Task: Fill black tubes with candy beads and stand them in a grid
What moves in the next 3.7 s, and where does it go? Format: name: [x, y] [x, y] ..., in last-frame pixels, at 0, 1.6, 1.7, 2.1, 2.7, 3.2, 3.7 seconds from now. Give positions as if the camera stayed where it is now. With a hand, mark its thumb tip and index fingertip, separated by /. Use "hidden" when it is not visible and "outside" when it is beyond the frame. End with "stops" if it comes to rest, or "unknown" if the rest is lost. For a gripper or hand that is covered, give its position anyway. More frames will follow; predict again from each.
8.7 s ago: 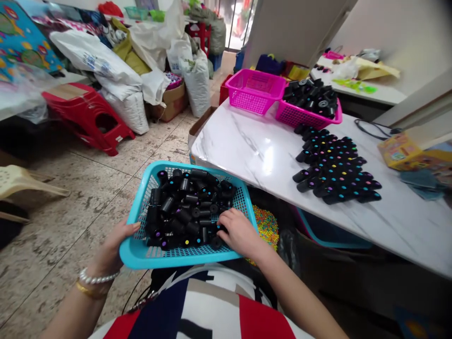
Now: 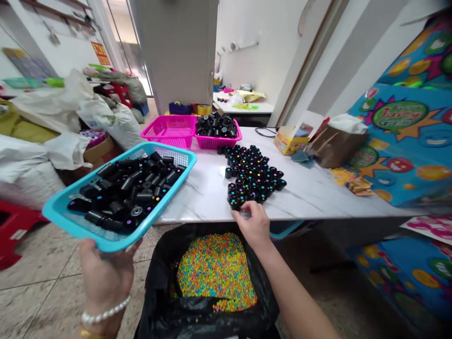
right hand: [236, 210]/[242, 211] [248, 206]/[269, 195] [249, 209]/[263, 196] [244, 202]/[256, 193] [243, 193]/[244, 195] [263, 204]/[264, 201] [259, 197]/[271, 186]

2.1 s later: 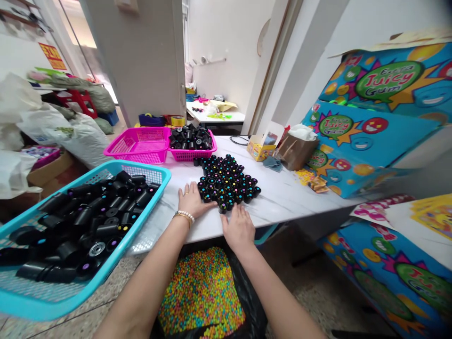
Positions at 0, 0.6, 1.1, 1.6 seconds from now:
left hand: [216, 201]/[196, 181] [206, 191]/[195, 178] [215, 211]/[191, 186] [210, 194]/[194, 177]
right hand: [224, 215]/[234, 203] [222, 206]/[223, 208] [241, 215]/[243, 212] [238, 208]/[248, 196]

